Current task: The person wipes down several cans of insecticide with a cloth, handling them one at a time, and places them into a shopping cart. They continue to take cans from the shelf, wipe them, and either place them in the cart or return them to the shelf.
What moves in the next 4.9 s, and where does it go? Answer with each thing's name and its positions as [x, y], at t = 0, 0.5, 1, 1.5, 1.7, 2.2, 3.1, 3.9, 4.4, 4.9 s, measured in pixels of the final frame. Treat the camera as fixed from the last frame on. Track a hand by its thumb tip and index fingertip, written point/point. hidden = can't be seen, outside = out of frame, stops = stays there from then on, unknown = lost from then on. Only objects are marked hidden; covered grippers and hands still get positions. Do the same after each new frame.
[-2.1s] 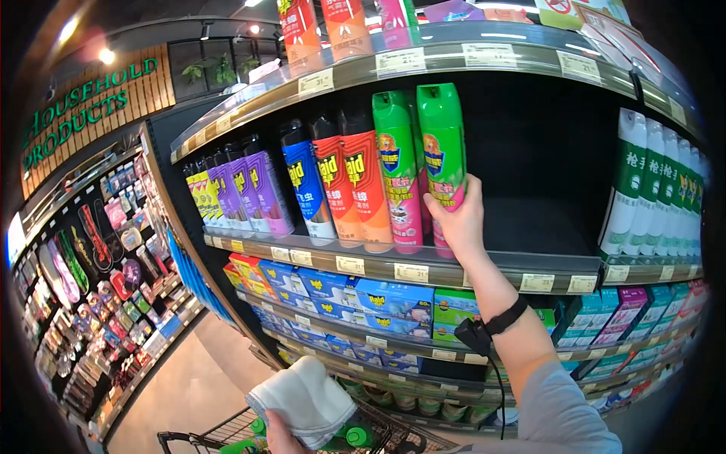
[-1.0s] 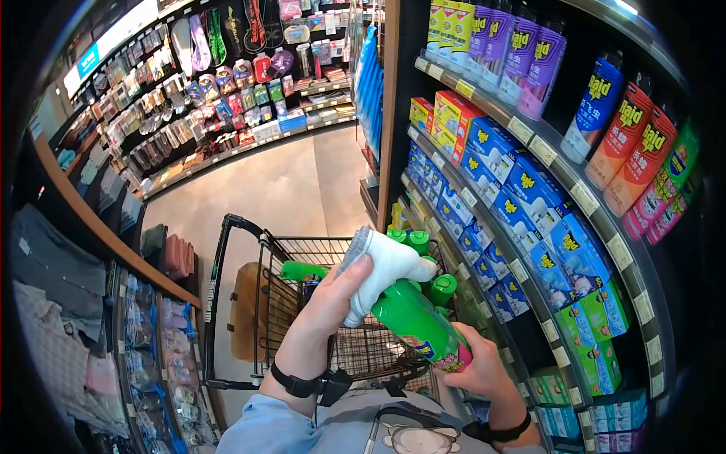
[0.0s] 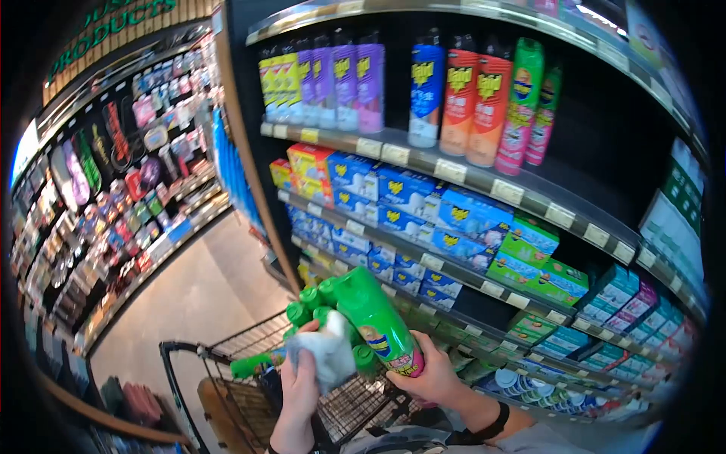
white cloth with gray edge: [326, 352] [378, 322] [426, 335] [400, 342] [394, 343] [374, 351] [354, 315] [365, 357] [328, 365] [306, 363]
green and pink spray can: [379, 323] [392, 302] [505, 260] [478, 307] [475, 295] [451, 292] [355, 299] [451, 275] [393, 292] [335, 342]
left hand: [303, 347]/[311, 327] [373, 342]/[367, 292] [431, 367]/[441, 336] [397, 329]/[401, 326] [392, 325]/[399, 320] [376, 325]/[390, 327] [374, 350]/[369, 302] [359, 352]/[372, 342] [369, 383]/[350, 343] [305, 374]/[305, 341]
right hand: [390, 376]/[407, 334] [402, 350]/[415, 312] [505, 288]/[487, 270] [433, 341]/[437, 292] [429, 330]/[439, 292] [419, 354]/[412, 297] [360, 364]/[374, 308] [454, 309]/[421, 287] [414, 292]/[421, 253] [319, 371]/[321, 315]

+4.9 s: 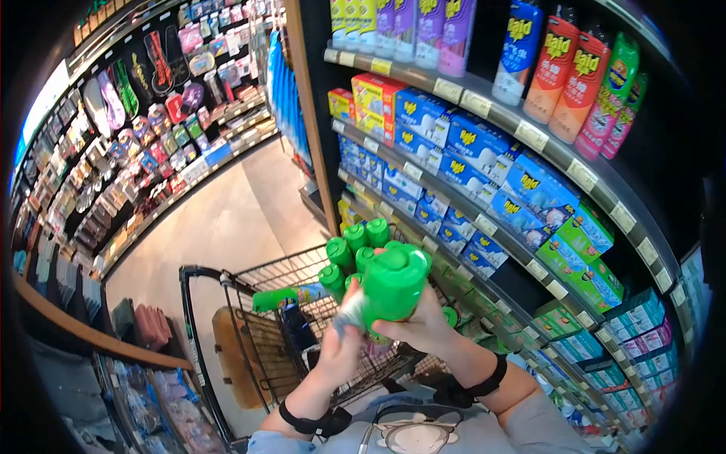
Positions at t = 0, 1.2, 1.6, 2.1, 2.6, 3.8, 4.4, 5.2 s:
white cloth with gray edge: [352, 313] [346, 333] [344, 334] [336, 334] [302, 280] [565, 188] [516, 195] [446, 311]
green and pink spray can: [389, 293] [362, 318] [362, 321] [359, 322] [359, 322] hidden hidden hidden
green and pink spray can: [608, 98] [608, 98] [608, 98] [608, 98] [608, 98] [604, 96] [611, 146] [441, 221]
left hand: [351, 326]/[353, 286] [340, 314]/[347, 320] [338, 312]/[349, 316] [329, 313]/[338, 317] [271, 289]/[280, 268] [565, 177]/[538, 149] [532, 200]/[473, 163] [458, 362]/[489, 319]
right hand: [371, 327]/[384, 260] [375, 318]/[368, 299] [377, 333]/[368, 297] [371, 336]/[364, 300] [420, 297]/[428, 258] [607, 115]/[630, 119] [621, 202]/[627, 156] [483, 251]/[439, 251]

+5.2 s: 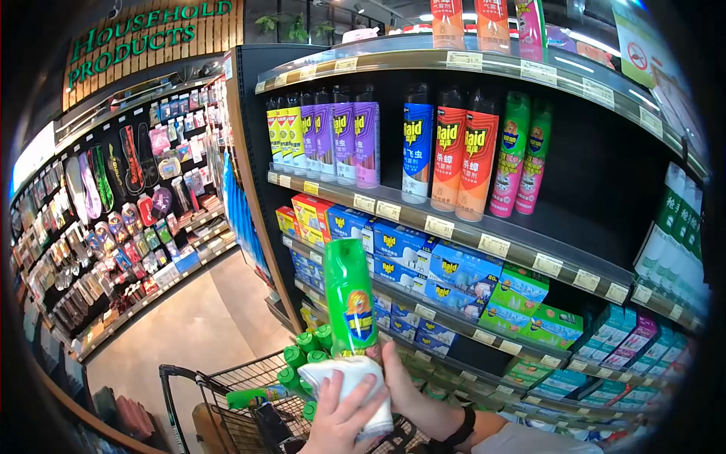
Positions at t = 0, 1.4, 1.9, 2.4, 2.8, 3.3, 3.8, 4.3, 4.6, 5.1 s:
white cloth with gray edge: [349, 390] outside outside outside outside outside outside outside outside outside
green and pink spray can: [354, 323] outside outside outside outside outside outside outside outside outside
left hand: [373, 428]/[384, 393] outside outside outside outside outside outside outside outside outside
right hand: [383, 343]/[349, 348] outside outside outside unknown

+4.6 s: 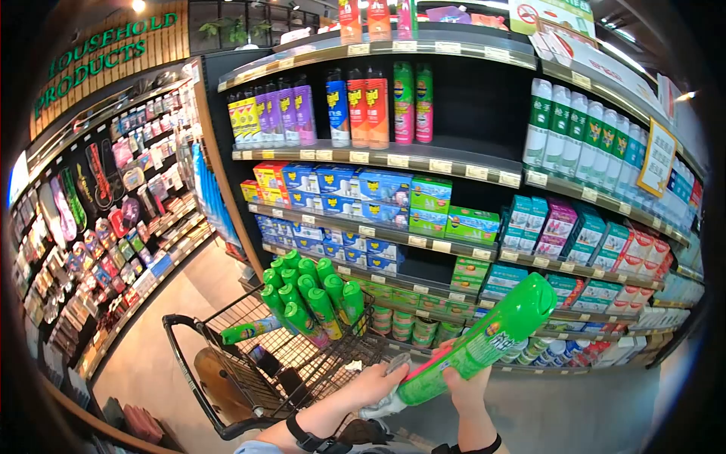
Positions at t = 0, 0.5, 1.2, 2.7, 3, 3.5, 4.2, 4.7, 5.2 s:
white cloth with gray edge: [388, 392] [391, 324] [331, 317] [281, 319] [275, 322] [291, 327] [293, 322] [288, 322] [282, 321]
green and pink spray can: [304, 323] [304, 323] [304, 323] [304, 323] [304, 323] [304, 323] [302, 311] [297, 310] [291, 308]
green and pink spray can: [474, 344] [401, 325] [356, 269] [285, 286] [310, 299] [331, 301] [330, 297] stops
left hand: [405, 366]/[399, 375] [405, 361]/[398, 311] [346, 354]/[354, 320] [293, 322]/[285, 310] [275, 325]/[269, 312] [294, 328]/[281, 315] [295, 326]/[286, 308] [290, 327]/[284, 309] [285, 326]/[278, 309]
right hand: [433, 376]/[452, 339] [404, 338]/[403, 319] [371, 271]/[348, 274] [286, 299]/[282, 277] [313, 313]/[306, 294] [339, 311]/[330, 291] [309, 305]/[293, 289] [295, 307]/[291, 294] [297, 314]/[293, 293]

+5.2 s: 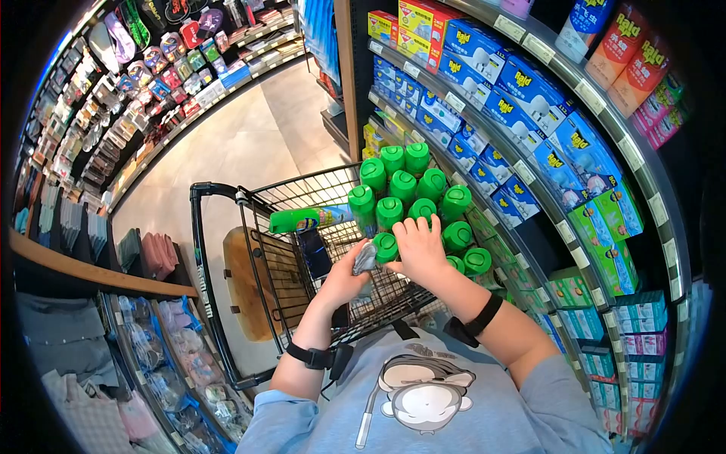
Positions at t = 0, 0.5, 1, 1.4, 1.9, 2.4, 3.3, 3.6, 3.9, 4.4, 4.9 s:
white cloth with gray edge: [364, 263] [349, 261] [346, 260] [337, 232] [499, 149] [628, 163] [615, 105] [458, 125] [349, 170] [293, 207] [257, 186]
red and orange Raid spray can: [640, 72] [640, 72] [640, 72] [640, 72] [640, 72] [636, 58] [519, 123] [474, 149] [431, 168] [407, 229] [398, 252]
left hand: [366, 274]/[365, 240] [351, 271]/[350, 235] [347, 270]/[348, 235] [333, 252]/[335, 207] [506, 140]/[466, 97] [635, 167]/[614, 117] [613, 168]/[613, 63] [485, 191]/[497, 92] [383, 220]/[357, 150] [310, 249]/[295, 200] [260, 201]/[284, 146]
right hand: [391, 263]/[401, 233] [401, 267]/[414, 229] [393, 272]/[394, 239] [426, 258]/[436, 229] [641, 169]/[647, 160] [641, 71]/[665, 83] [570, 190]/[592, 119] [500, 216]/[526, 143] [456, 224]/[487, 157] [407, 296]/[424, 226] [398, 332]/[403, 257]

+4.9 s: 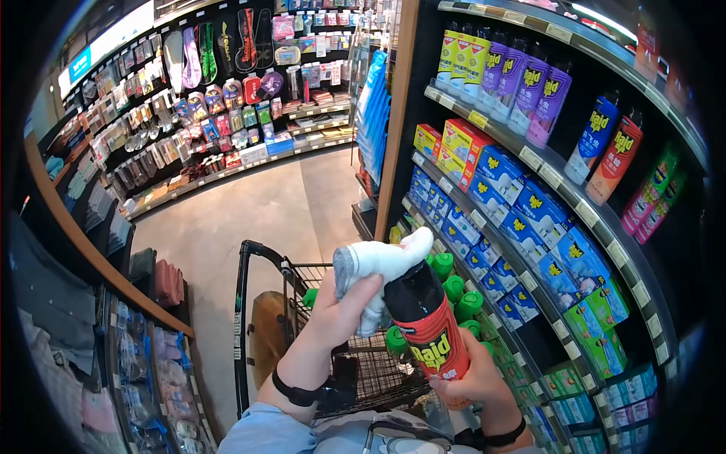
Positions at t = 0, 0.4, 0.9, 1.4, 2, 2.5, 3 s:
white cloth with gray edge: [377, 268] [395, 273] [446, 311] [444, 341] [455, 254] [465, 352] [439, 344]
red and orange Raid spray can: [431, 331] [438, 329] [464, 301] [494, 283] [458, 305] [522, 297] [493, 294]
left hand: [380, 277]/[397, 248] [391, 281]/[404, 250] [452, 350]/[469, 318] [433, 363]/[455, 334] [455, 286]/[451, 248] [441, 383]/[482, 351] [437, 369]/[459, 357]
right hand: [431, 382]/[439, 333] [437, 382]/[446, 333] [447, 353]/[458, 300] [484, 317]/[485, 283] [456, 329]/[456, 298] [555, 301]/[513, 272] [534, 274]/[492, 268]

